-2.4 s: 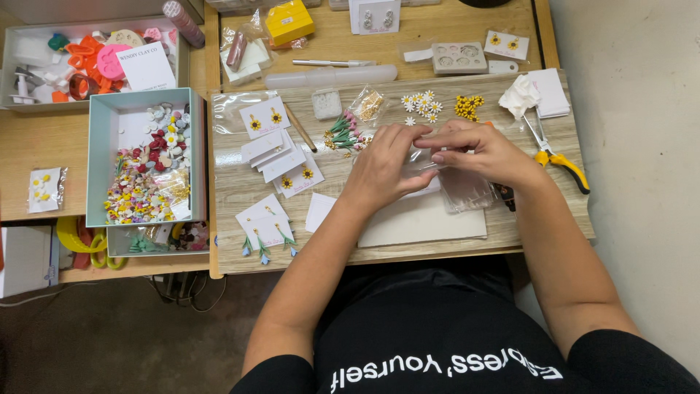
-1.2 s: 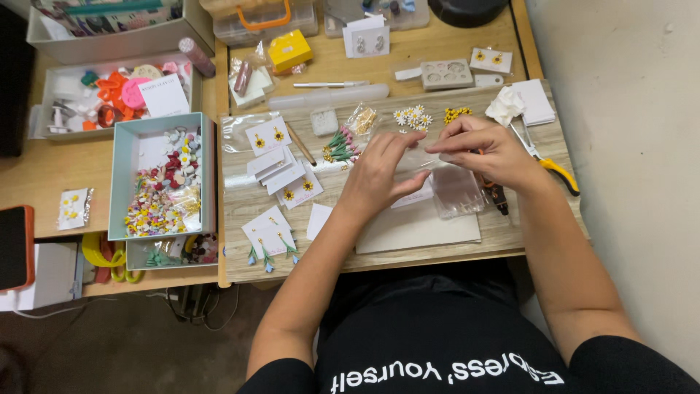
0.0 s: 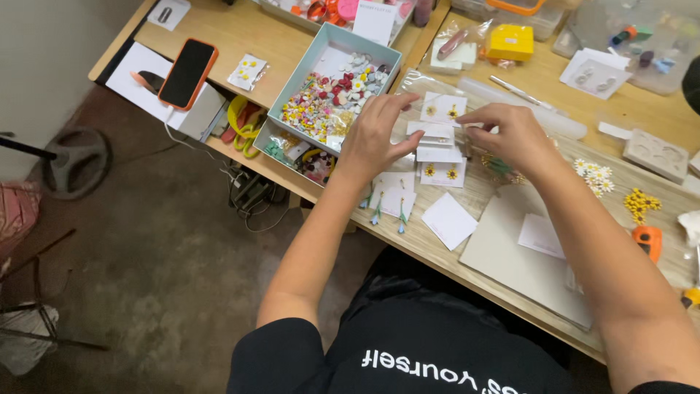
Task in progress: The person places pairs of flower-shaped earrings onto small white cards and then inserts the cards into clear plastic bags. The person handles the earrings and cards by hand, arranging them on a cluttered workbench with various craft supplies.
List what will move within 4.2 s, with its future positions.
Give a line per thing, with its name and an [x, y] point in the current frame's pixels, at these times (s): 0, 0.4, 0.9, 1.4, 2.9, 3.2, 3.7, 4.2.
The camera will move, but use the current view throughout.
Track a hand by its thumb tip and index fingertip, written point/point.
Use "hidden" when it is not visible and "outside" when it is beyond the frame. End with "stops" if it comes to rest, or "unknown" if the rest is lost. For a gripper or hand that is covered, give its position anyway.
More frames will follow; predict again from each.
white card with daisy earrings: [431, 130] [427, 128] [445, 113] [537, 126] [637, 230] [636, 233] [631, 233] [629, 229]
clear plastic bag: [413, 123] [392, 119] [397, 116] [458, 130] [587, 205] [588, 207] [587, 213] [588, 215]
left hand: [422, 131]/[418, 97] [402, 127]/[395, 96] [407, 126]/[401, 95] [465, 145]/[467, 109] [580, 220]/[613, 181] [579, 221]/[611, 183] [573, 226]/[608, 188] [569, 225]/[603, 188]
right hand: [469, 132]/[461, 120] [446, 141]/[440, 125] [471, 111]/[465, 102] [568, 120]/[571, 118] [665, 234]/[675, 233] [664, 235]/[672, 236] [657, 231]/[662, 229] [655, 227]/[661, 225]

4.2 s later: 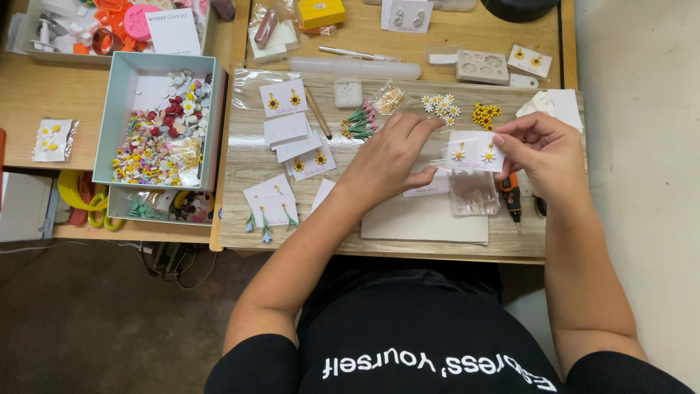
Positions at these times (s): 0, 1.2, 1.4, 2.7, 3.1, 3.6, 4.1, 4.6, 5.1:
white card with daisy earrings: [474, 151] [450, 149] [446, 149] [431, 150] [439, 152] [439, 154] [446, 158] [453, 166] [453, 166]
clear plastic bag: [440, 152] [451, 150] [451, 150] [431, 150] [439, 151] [439, 153] [446, 155] [453, 163] [453, 166]
left hand: [431, 167]/[439, 124] [437, 169]/[444, 122] [438, 170]/[446, 122] [432, 127]/[436, 108] [429, 125]/[435, 119] [424, 123]/[426, 113] [424, 131]/[433, 113] [425, 142]/[438, 136] [422, 142]/[438, 143]
right hand: [494, 139]/[498, 135] [476, 147]/[472, 128] [474, 150]/[474, 136] [452, 132]/[453, 129] [458, 127]/[459, 120] [463, 121]/[465, 118] [472, 127]/[471, 115] [479, 133]/[480, 131] [480, 131]/[477, 134]

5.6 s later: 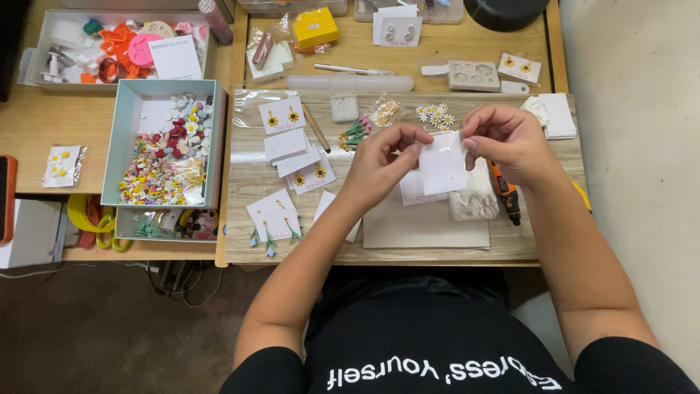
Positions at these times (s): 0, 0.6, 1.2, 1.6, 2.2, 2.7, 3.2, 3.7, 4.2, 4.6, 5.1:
white card with daisy earrings: [442, 164] [419, 170] [428, 166] [437, 143] [525, 68] [522, 73] stops
clear plastic bag: [442, 163] [419, 170] [428, 166] [437, 143] [525, 68] [522, 73] stops
white card with daisy earrings: [285, 143] [285, 143] [285, 143] [285, 143] [285, 143] [285, 143] [285, 143] [285, 143] [285, 143] [279, 147] [270, 117]
left hand: [417, 147]/[427, 139] [427, 150]/[452, 155] [423, 150]/[426, 141] [427, 141]/[424, 124] [517, 55]/[505, 40] [509, 65]/[498, 53] [453, 93]/[454, 85] [372, 160]/[376, 152] [277, 149]/[277, 134] [273, 157]/[273, 142] [258, 120]/[255, 117]
right hand: [464, 144]/[466, 134] [442, 148]/[439, 144] [440, 142]/[439, 129] [462, 130]/[462, 119] [544, 60]/[558, 44] [539, 67]/[552, 54] [462, 117]/[465, 102] [389, 173]/[387, 162] [321, 147]/[308, 133] [307, 150]/[291, 136] [307, 108]/[291, 106]

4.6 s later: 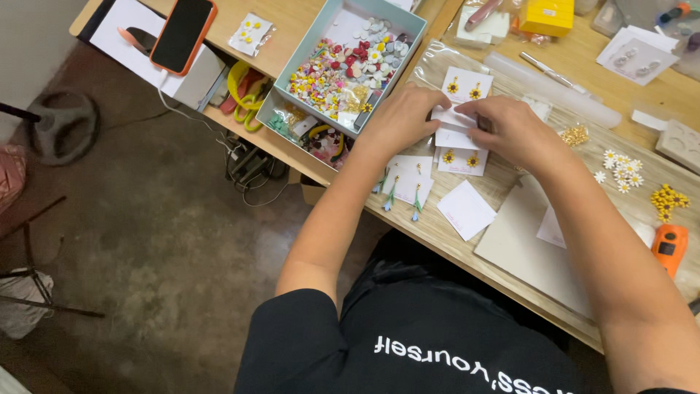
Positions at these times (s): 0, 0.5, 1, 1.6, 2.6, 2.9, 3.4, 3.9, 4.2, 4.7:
white card with daisy earrings: [452, 117] [486, 87] [607, 219] [605, 228] [667, 244] stops
clear plastic bag: hidden hidden hidden [602, 256] [610, 259] [606, 256] [626, 237] [593, 163] [588, 147] [599, 172]
left hand: [435, 122]/[444, 108] [460, 83]/[461, 79] [563, 200]/[580, 191] [546, 203]/[555, 195] [587, 209]/[600, 207] [584, 235]/[603, 237] [574, 240]/[583, 235] [586, 170]/[566, 120] [575, 167]/[580, 147] [571, 172]/[576, 178]
right hand: [470, 133]/[461, 112] [507, 95]/[493, 84] [609, 214]/[609, 201] [579, 250]/[608, 223] [625, 239]/[631, 235] [618, 243]/[619, 240] [695, 227]/[695, 221] [622, 172]/[621, 169] [610, 174]/[620, 148] [603, 179]/[613, 160]

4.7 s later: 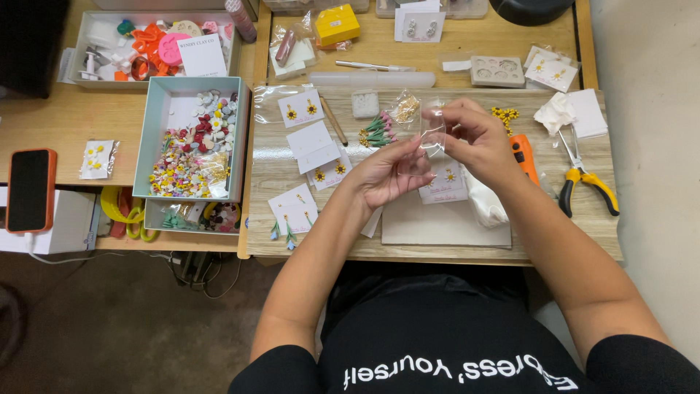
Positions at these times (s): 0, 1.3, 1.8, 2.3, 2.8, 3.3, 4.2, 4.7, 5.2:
white card with daisy earrings: [443, 178] [443, 178] [443, 178] [443, 178] [443, 178] [443, 178] [467, 134] [460, 131] [450, 143]
clear plastic bag: [430, 129] [429, 134] [425, 163] [431, 154] [432, 162] [419, 150] [415, 142] stops
left hand: [416, 138]/[422, 140] [430, 147]/[423, 106] [441, 186]/[444, 140] [430, 168]/[436, 123] [433, 172]/[439, 131] [413, 159]/[413, 124] [406, 154]/[405, 120] [417, 157]/[415, 123] [425, 158]/[418, 119]
right hand: [429, 136]/[428, 117] [442, 136]/[440, 127] [432, 166]/[431, 160] [436, 157]/[429, 150] [427, 165]/[413, 152] [449, 156]/[447, 145] [486, 141]/[488, 121] [475, 134]/[479, 119] [460, 146]/[466, 134]

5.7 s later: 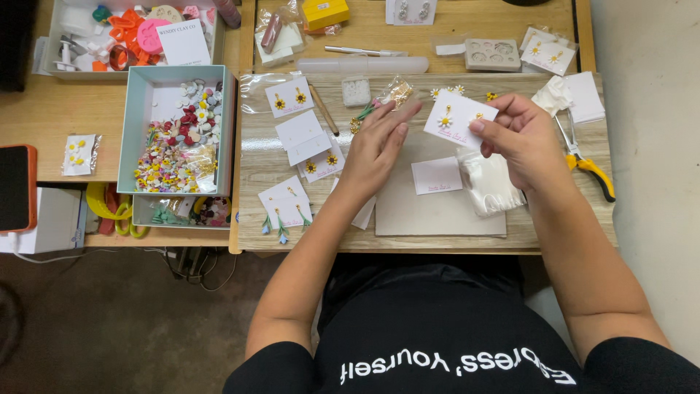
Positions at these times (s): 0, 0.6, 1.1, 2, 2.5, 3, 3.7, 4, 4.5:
white card with daisy earrings: [459, 119] [448, 135] [441, 134] [430, 145] [427, 150] [435, 153] [436, 161] [434, 174] [430, 177]
clear plastic bag: [402, 117] [407, 123] [409, 126] [415, 140] [424, 149] [434, 153] [435, 160] [433, 173] [429, 178]
left hand: [402, 124]/[418, 104] [407, 126]/[413, 102] [409, 124]/[419, 98] [422, 139]/[427, 103] [428, 142]/[437, 117] [436, 169]/[442, 115] [434, 147]/[456, 143] [435, 144]/[462, 146] [429, 137]/[451, 134]
right hand: [476, 124]/[483, 112] [462, 132]/[456, 122] [453, 132]/[448, 115] [447, 140]/[434, 136] [439, 148]/[431, 135] [454, 135]/[456, 122] [448, 139]/[455, 140] [443, 148]/[447, 147] [452, 145]/[446, 150]

